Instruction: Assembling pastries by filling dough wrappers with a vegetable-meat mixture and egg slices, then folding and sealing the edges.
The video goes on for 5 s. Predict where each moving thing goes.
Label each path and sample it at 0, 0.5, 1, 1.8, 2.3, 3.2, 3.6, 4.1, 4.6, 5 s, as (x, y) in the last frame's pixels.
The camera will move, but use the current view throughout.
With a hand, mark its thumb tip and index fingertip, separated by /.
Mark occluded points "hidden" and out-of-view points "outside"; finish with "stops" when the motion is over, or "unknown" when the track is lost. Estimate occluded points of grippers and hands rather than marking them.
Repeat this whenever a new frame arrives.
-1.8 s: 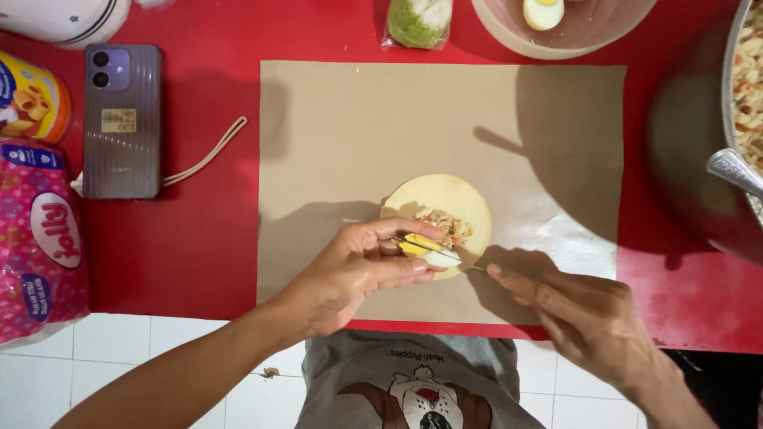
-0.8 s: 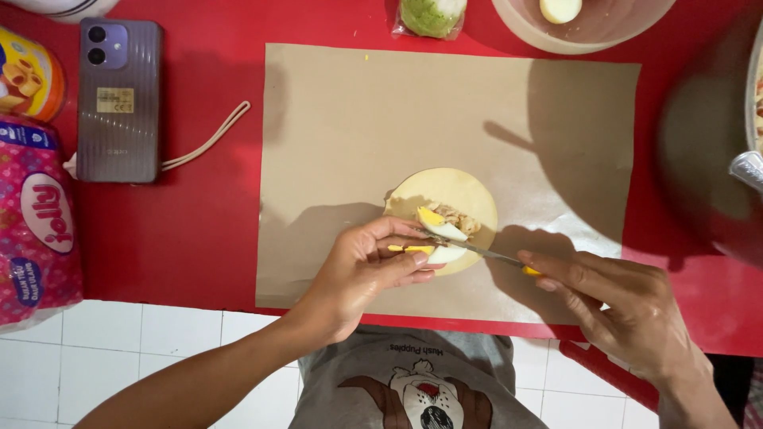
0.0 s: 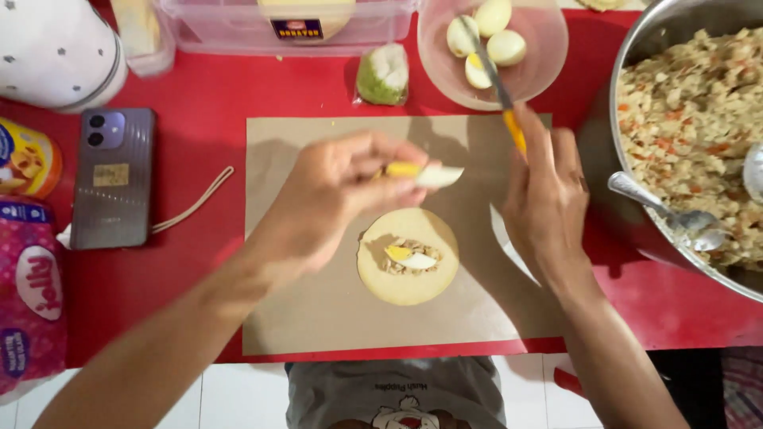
knife with yellow handle: (505, 105) (523, 6) (520, 70) stops
boiled egg wedge: (424, 174) (488, 44) (479, 40) (479, 66) (438, 71) (445, 74) stops
left hand: (415, 189)/(421, 166) (483, 12)/(489, 28) outside/(489, 15) (415, 6)/(437, 38) (373, 141)/(406, 154) (374, 192)/(409, 203) (426, 276)/(444, 215) (371, 221)/(380, 203) (404, 220)/(407, 207) (413, 220)/(404, 219)
right hand: (524, 153)/(522, 111) (523, 46)/(526, 20) (468, 47)/(477, 14) (467, 40)/(471, 34) (451, 70)/(443, 65) (467, 62)/(477, 78) (480, 124)/(470, 108) (444, 214)/(434, 200) (422, 222)/(420, 207) (421, 214)/(418, 201)

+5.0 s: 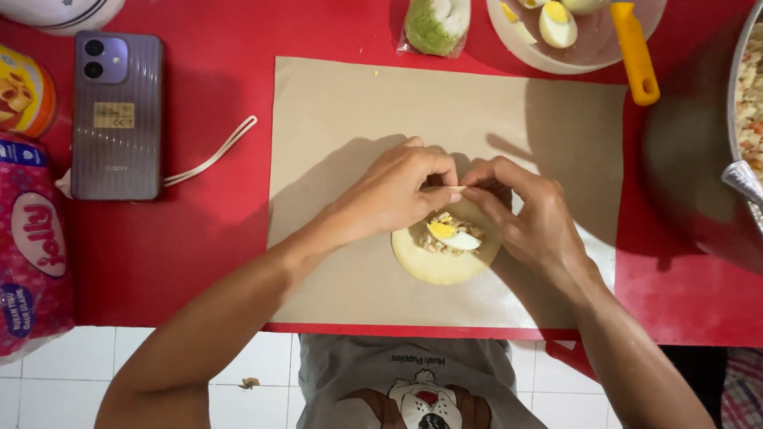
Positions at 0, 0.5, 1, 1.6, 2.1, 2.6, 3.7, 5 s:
left hand: (454, 200)/(445, 199) (455, 190)/(452, 198) (435, 252)/(471, 167) (431, 261)/(469, 175) (424, 262)/(461, 217) (448, 211)/(462, 187) (457, 222)/(471, 215) (451, 234)/(462, 224)
right hand: (464, 195)/(464, 180) (443, 288)/(433, 268) (443, 276)/(435, 270) (448, 272)/(438, 265) (453, 286)/(443, 269) (460, 259)/(448, 262) (468, 244)/(457, 246) (467, 236)/(471, 215)

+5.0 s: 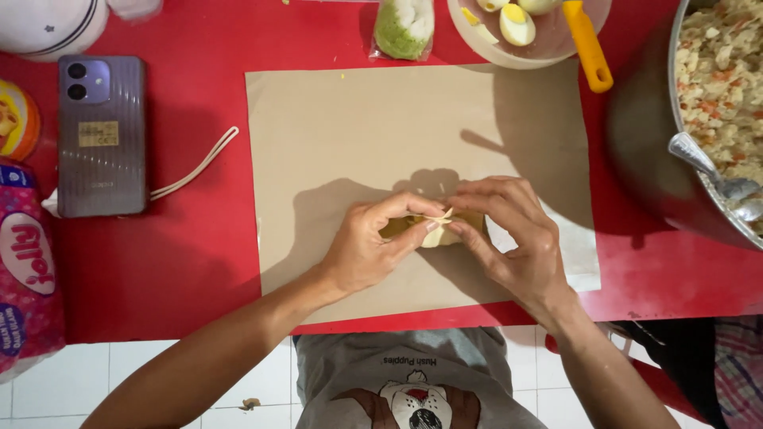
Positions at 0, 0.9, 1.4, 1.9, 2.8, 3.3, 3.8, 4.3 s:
boiled egg wedge: hidden hidden hidden hidden hidden (442, 221) (453, 250) (445, 257)
round dough wrapper with filling: (436, 229) (435, 229) (438, 223) (444, 224) (447, 236) (445, 234) (448, 259) (440, 261)
left hand: (433, 223)/(443, 213) (438, 218)/(443, 209) (446, 221)/(448, 206) (448, 219)/(453, 211) (455, 229)/(468, 223) (460, 274)/(437, 184) (454, 295)/(462, 232) (451, 296)/(467, 226)
right hand: (448, 223)/(449, 202) (449, 222)/(451, 217) (470, 215)/(467, 203) (457, 238)/(466, 210) (465, 233)/(469, 221) (475, 229)/(479, 220) (483, 270)/(483, 231) (464, 269)/(463, 242)

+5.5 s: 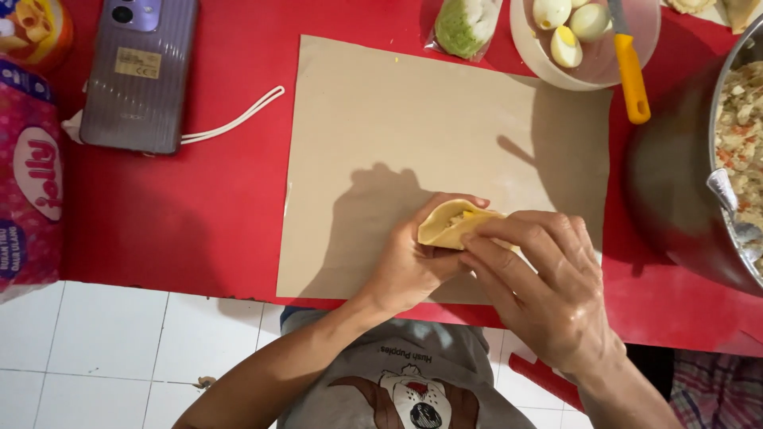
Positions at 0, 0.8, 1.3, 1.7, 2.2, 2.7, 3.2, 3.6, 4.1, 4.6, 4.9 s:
round dough wrapper with filling: (460, 226) (460, 222) (455, 222) (448, 228) (461, 225) (451, 220) (458, 218) (454, 203) (452, 209) (458, 211) (468, 207)
left hand: (482, 257)/(480, 213) (482, 252)/(469, 204) (478, 251)/(471, 203) (473, 255)/(474, 208) (473, 252)/(477, 207) (444, 212)/(453, 204) (455, 217)/(459, 200) (438, 200)/(441, 179) (458, 225)/(451, 185) (462, 222)/(453, 186) (478, 218)/(467, 183)
right hand: (468, 250)/(470, 239) (562, 77)/(573, 64) (485, 236)/(474, 214) (471, 243)/(467, 216) (484, 224)/(487, 216) (467, 224)/(470, 191) (473, 212)/(475, 206) (488, 238)/(527, 183) (502, 231)/(503, 205) (501, 225)/(497, 213) (503, 238)/(507, 217)

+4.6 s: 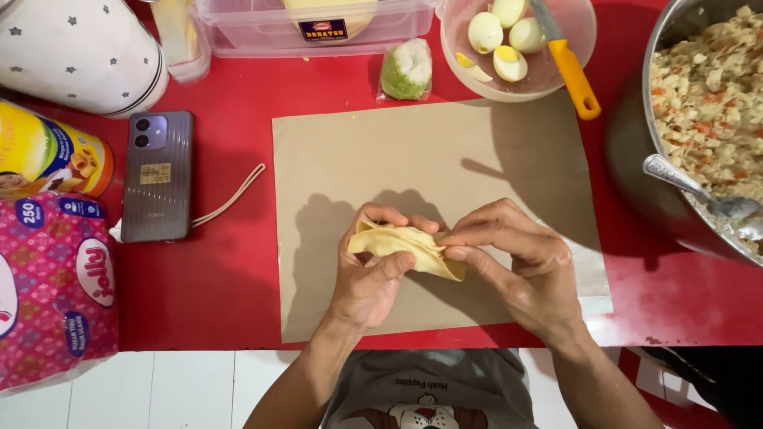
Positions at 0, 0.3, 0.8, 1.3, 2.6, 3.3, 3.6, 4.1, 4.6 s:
round dough wrapper with filling: (407, 248) (409, 244) (410, 237) (406, 237) (410, 231) (397, 265) (393, 263) (374, 269) (384, 265)
left hand: (411, 258)/(401, 225) (416, 253)/(406, 222) (421, 243)/(408, 216) (419, 242)/(402, 206) (419, 240)/(409, 201) (448, 275)/(432, 244) (433, 270)/(420, 243) (434, 276)/(415, 254) (430, 274)/(415, 237)
right hand: (449, 254)/(443, 244) (447, 268)/(450, 246) (436, 252)/(449, 230) (443, 244)/(449, 233) (458, 238)/(460, 230) (404, 266)/(394, 255) (383, 282)/(377, 250) (375, 266)/(371, 267) (386, 267)/(375, 249)

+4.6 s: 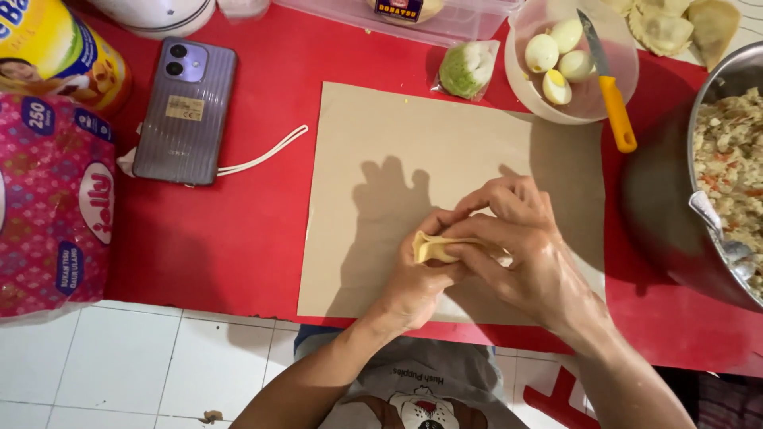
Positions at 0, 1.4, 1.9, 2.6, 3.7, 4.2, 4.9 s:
round dough wrapper with filling: (441, 248) (451, 236) (451, 223) (464, 217) (465, 220) (479, 196) (485, 183)
left hand: (482, 265)/(469, 227) (465, 236)/(460, 220) (452, 220)/(448, 210) (469, 220)/(458, 196) (474, 214)/(471, 192) (458, 183)/(476, 171) (486, 189)/(484, 152)
right hand: (451, 250)/(444, 230) (485, 235)/(485, 225) (488, 212)/(484, 200) (507, 222)/(511, 205) (495, 218)/(500, 210) (565, 185)/(537, 176) (533, 203)/(540, 193)

